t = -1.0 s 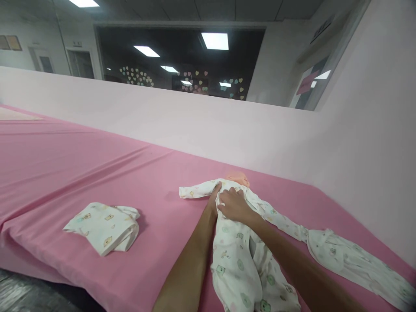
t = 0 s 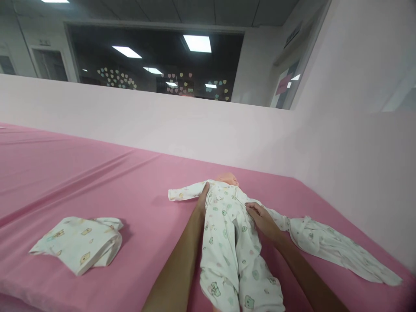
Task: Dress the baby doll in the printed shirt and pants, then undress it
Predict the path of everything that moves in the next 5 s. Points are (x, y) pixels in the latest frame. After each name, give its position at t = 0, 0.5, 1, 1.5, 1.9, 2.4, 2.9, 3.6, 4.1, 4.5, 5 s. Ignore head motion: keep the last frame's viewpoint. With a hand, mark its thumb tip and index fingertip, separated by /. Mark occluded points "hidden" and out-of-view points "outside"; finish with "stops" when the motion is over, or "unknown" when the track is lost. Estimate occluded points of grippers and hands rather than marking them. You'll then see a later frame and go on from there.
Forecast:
printed long-sleeved baby shirt: (224, 185) (224, 185) (224, 193) (225, 194) (226, 197) (224, 195) (222, 197) (223, 200) (224, 199) (224, 203) (224, 203)
green-printed baby pants: (234, 247) (234, 246) (238, 257) (238, 258) (235, 264) (233, 264) (236, 269) (240, 274) stops
left hand: (219, 192)/(224, 191) (223, 184)/(231, 186) (212, 195)/(204, 203) (208, 183)/(204, 191) (214, 210)/(207, 214) (194, 208)/(194, 216) (190, 232)/(190, 237) (211, 225)/(216, 221) (214, 229)/(219, 219) (213, 227)/(218, 223) (212, 228)/(218, 223)
right hand: (248, 207)/(244, 208) (250, 209)/(247, 203) (222, 210)/(219, 201) (212, 213)/(209, 208) (210, 209)/(208, 200) (202, 213)/(202, 215) (208, 221)/(213, 226) (245, 207)/(243, 201) (258, 211)/(254, 211) (251, 228)/(249, 217) (262, 230)/(261, 234)

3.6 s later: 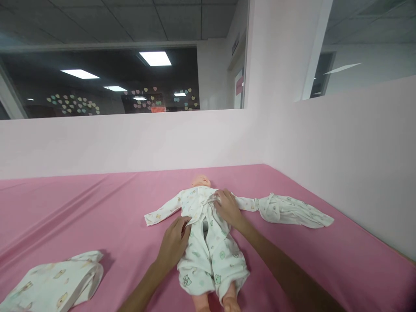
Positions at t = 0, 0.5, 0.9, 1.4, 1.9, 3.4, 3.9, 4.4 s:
left hand: (187, 224)/(192, 220) (190, 227)/(195, 217) (188, 225)/(194, 221) (188, 226)/(194, 221) (189, 226)/(195, 220) (188, 201)/(191, 206) (185, 204)/(187, 213) unknown
right hand: (217, 200)/(215, 196) (223, 200)/(221, 201) (222, 216)/(220, 207) (234, 214)/(234, 218) (231, 230)/(235, 235) (220, 200)/(216, 203) (225, 203)/(223, 212) (225, 203)/(224, 212)

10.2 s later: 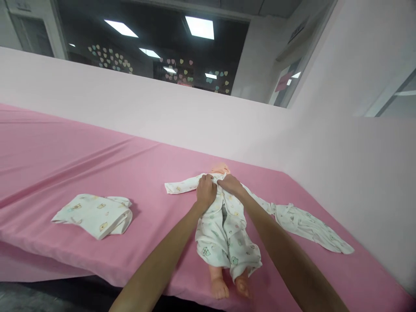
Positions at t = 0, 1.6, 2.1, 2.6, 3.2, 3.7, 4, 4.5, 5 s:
printed long-sleeved baby shirt: (221, 191) (223, 191) (221, 191) (224, 186) (223, 185) (229, 183) (227, 181) (224, 182) (203, 186)
left hand: (212, 183)/(213, 178) (217, 179)/(220, 183) (215, 182)/(215, 186) (224, 196)/(224, 194) (227, 190)/(226, 196) (192, 173)/(196, 176) (182, 175)/(181, 174) (197, 181)/(198, 178) (182, 178)/(184, 181)

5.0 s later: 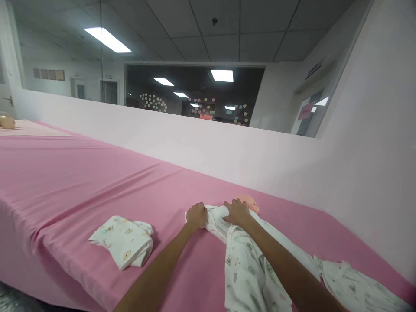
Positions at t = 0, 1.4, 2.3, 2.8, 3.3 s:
baby doll: hidden (254, 244) (268, 250) (261, 248) (259, 247)
printed long-sleeved baby shirt: (224, 220) (280, 249) (292, 255) (288, 261) (291, 270)
left hand: (203, 208)/(203, 211) (196, 199)/(198, 196) (267, 238)/(270, 233) (279, 248)/(280, 247) (286, 256)/(289, 245)

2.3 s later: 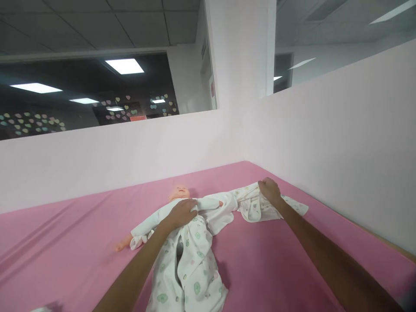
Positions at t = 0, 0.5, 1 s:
printed long-sleeved baby shirt: (222, 208) (217, 216) (222, 221)
left hand: (196, 211)/(199, 204) (209, 210)/(211, 209) (215, 213)/(217, 203)
right hand: (261, 184)/(260, 188) (218, 207)/(222, 203) (231, 204)/(232, 207)

